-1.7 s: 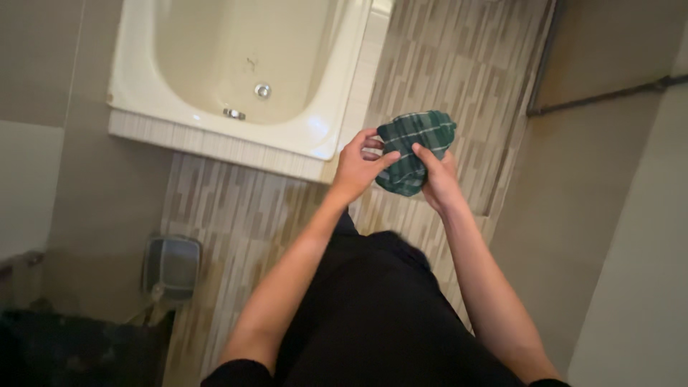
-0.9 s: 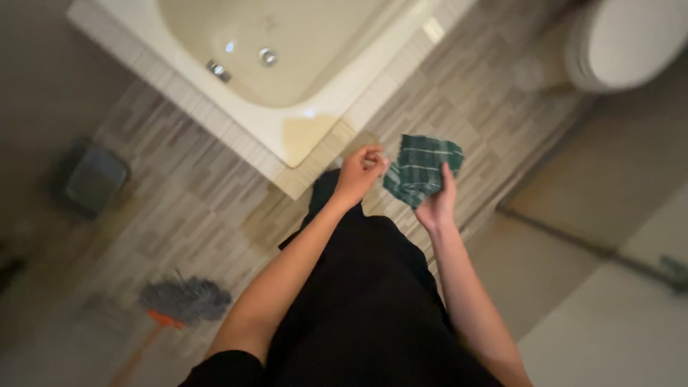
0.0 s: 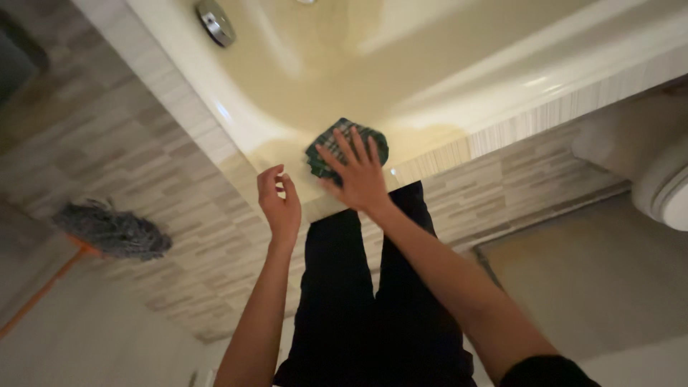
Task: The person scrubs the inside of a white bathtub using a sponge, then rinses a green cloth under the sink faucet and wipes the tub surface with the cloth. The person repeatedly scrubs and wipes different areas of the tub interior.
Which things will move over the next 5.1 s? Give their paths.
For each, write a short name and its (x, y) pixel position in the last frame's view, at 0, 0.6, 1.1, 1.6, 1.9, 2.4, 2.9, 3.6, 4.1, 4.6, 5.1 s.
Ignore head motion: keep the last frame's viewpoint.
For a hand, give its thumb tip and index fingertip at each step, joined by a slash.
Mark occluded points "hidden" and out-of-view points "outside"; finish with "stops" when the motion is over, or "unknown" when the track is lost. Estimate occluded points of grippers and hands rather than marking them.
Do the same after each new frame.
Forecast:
green plaid cloth: (346, 149) (492, 66) (383, 120) (436, 70) (403, 71) (316, 111) (529, 32) (534, 75) (420, 99) (446, 98) (473, 98)
left hand: (285, 174)/(282, 165) (266, 133)/(249, 120) (266, 107)/(242, 87) (332, 145)/(316, 131) (345, 131)/(321, 123) (326, 135)/(321, 138) (328, 136)/(324, 133) (327, 143)/(326, 133) (320, 143)/(322, 132) (321, 145)/(323, 135) (334, 146)/(333, 128)
right hand: (322, 179)/(319, 147) (472, 59)/(476, 45) (364, 131)/(363, 121) (409, 73)/(415, 65) (381, 78)/(384, 65) (299, 118)/(299, 110) (509, 34)/(515, 23) (519, 88)/(520, 70) (417, 102)/(416, 79) unknown

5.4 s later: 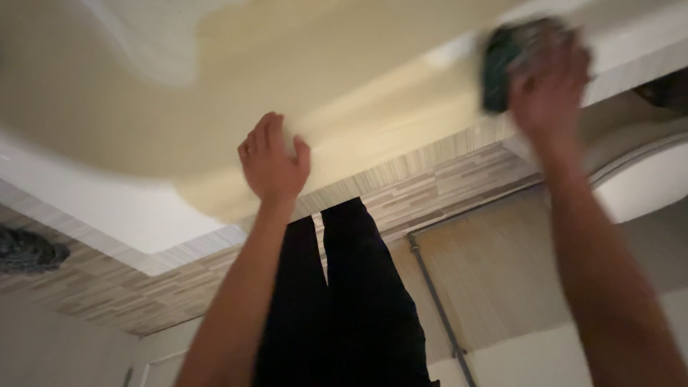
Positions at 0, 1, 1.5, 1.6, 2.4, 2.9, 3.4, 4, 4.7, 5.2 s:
green plaid cloth: (525, 62) (484, 22) (310, 75) (333, 94) (376, 110) (566, 20) (429, 120) (404, 63) (467, 23) (305, 123)
left hand: (295, 143)/(279, 120) (291, 145)/(275, 126) (292, 145)/(277, 127) (291, 146)/(275, 128) (291, 147)/(275, 128) (292, 150)/(278, 128) (295, 154)/(288, 133) (273, 164)/(265, 142) (256, 152)/(246, 145) (246, 160)/(239, 151)
right hand: (519, 73)/(534, 40) (460, 27)/outside (295, 90)/(302, 70) (324, 112)/(326, 85) (361, 136)/(360, 106) (544, 20)/outside (414, 146)/(417, 112) (375, 83)/(383, 61) (434, 39)/(443, 4) (303, 138)/(291, 114)

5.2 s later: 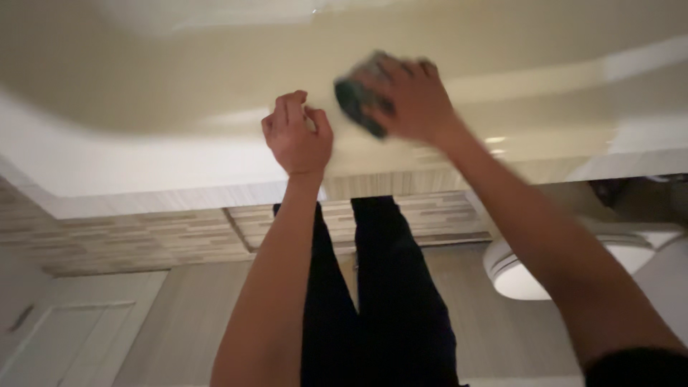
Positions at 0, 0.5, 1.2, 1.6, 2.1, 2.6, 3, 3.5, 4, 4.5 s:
green plaid cloth: (378, 92) (584, 51) (422, 131) (284, 165) (165, 169) (356, 164) (370, 164) (297, 154) (316, 154) (191, 126)
left hand: (308, 110)/(306, 96) (311, 109)/(311, 98) (245, 162)/(238, 150) (17, 193)/outside (112, 198)/(108, 179) (355, 167)/(360, 142) (355, 162)/(344, 132) (140, 166)/(91, 153) (117, 152)/(73, 143) (117, 163)/(70, 152)
right hand: (372, 108)/(365, 78) (557, 52)/(581, 26) (406, 149)/(413, 120) (277, 194)/(263, 158) (186, 200)/(155, 156) (342, 197)/(365, 149) (355, 197)/(377, 149) (264, 186)/(287, 133) (299, 174)/(313, 131) (178, 149)/(199, 119)

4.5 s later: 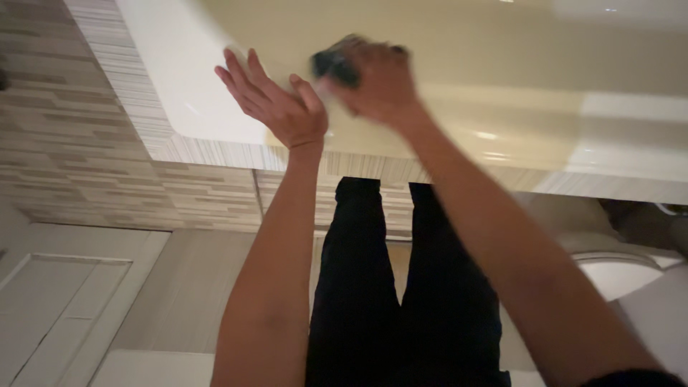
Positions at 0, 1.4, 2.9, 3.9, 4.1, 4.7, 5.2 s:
green plaid cloth: (355, 61) outside outside (562, 9) (512, 39) (563, 15) (495, 96)
left hand: (288, 79)/(248, 53) (442, 123)/(437, 89) (469, 74)/(469, 49) (471, 69)/(474, 52) (469, 70)/(473, 47) (424, 89)/(431, 71) (340, 100)/(339, 72)
right hand: (339, 81)/(357, 57) (686, 141)/outside (648, 24)/(647, 11) (532, 16)/(535, 8) (483, 52)/(488, 14) (524, 20)/(535, 11) (463, 133)/(471, 85)

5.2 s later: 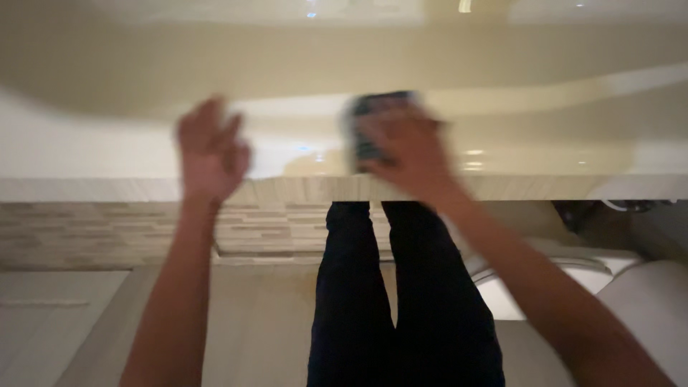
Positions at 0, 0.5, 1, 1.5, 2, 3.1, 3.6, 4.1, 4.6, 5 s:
green plaid cloth: (389, 128) (363, 75) (372, 133) (412, 61) (337, 135) (357, 113) (191, 56) (354, 103) (185, 82) (440, 126)
left hand: (244, 141)/(238, 115) (275, 145)/(269, 133) (313, 115)/(303, 93) (188, 124)/(165, 99) (178, 124)/(171, 113) (186, 131)/(175, 111) (193, 134)/(178, 118) (190, 132)/(176, 117) (189, 131)/(168, 109) (188, 125)/(170, 105)
right hand: (366, 165)/(364, 119) (331, 82)/(340, 72) (350, 170)/(348, 124) (376, 60)/(391, 46) (324, 173)/(313, 124) (344, 121)/(343, 83) (174, 64)/(184, 46) (338, 100)/(343, 72) (172, 101)/(167, 74) (427, 124)/(445, 96)

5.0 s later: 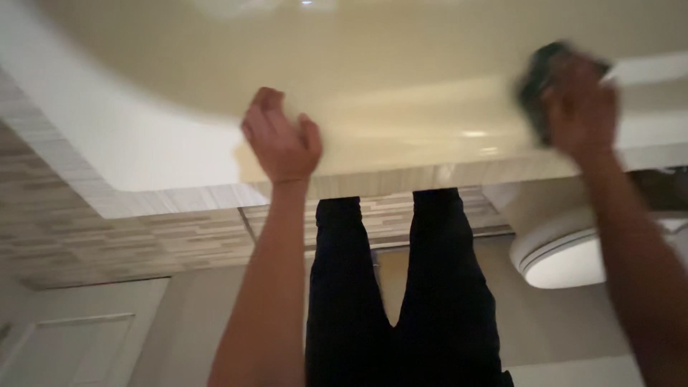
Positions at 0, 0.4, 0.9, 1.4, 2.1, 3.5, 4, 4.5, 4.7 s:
green plaid cloth: (557, 90) (479, 81) (676, 102) (602, 50) outside (664, 37) outside outside outside
left hand: (298, 116)/(280, 96) (289, 118)/(285, 88) (485, 100)/(494, 82) (520, 94)/(521, 69) (525, 95)/(525, 72) (508, 88)/(502, 69) (506, 91)/(501, 67) (500, 91)/(499, 70) (499, 95)/(498, 80)
right hand: (544, 89)/(560, 58) (455, 102)/(461, 69) (662, 95)/(671, 89) (572, 68)/(588, 36) outside (632, 65)/(633, 39) outside outside outside

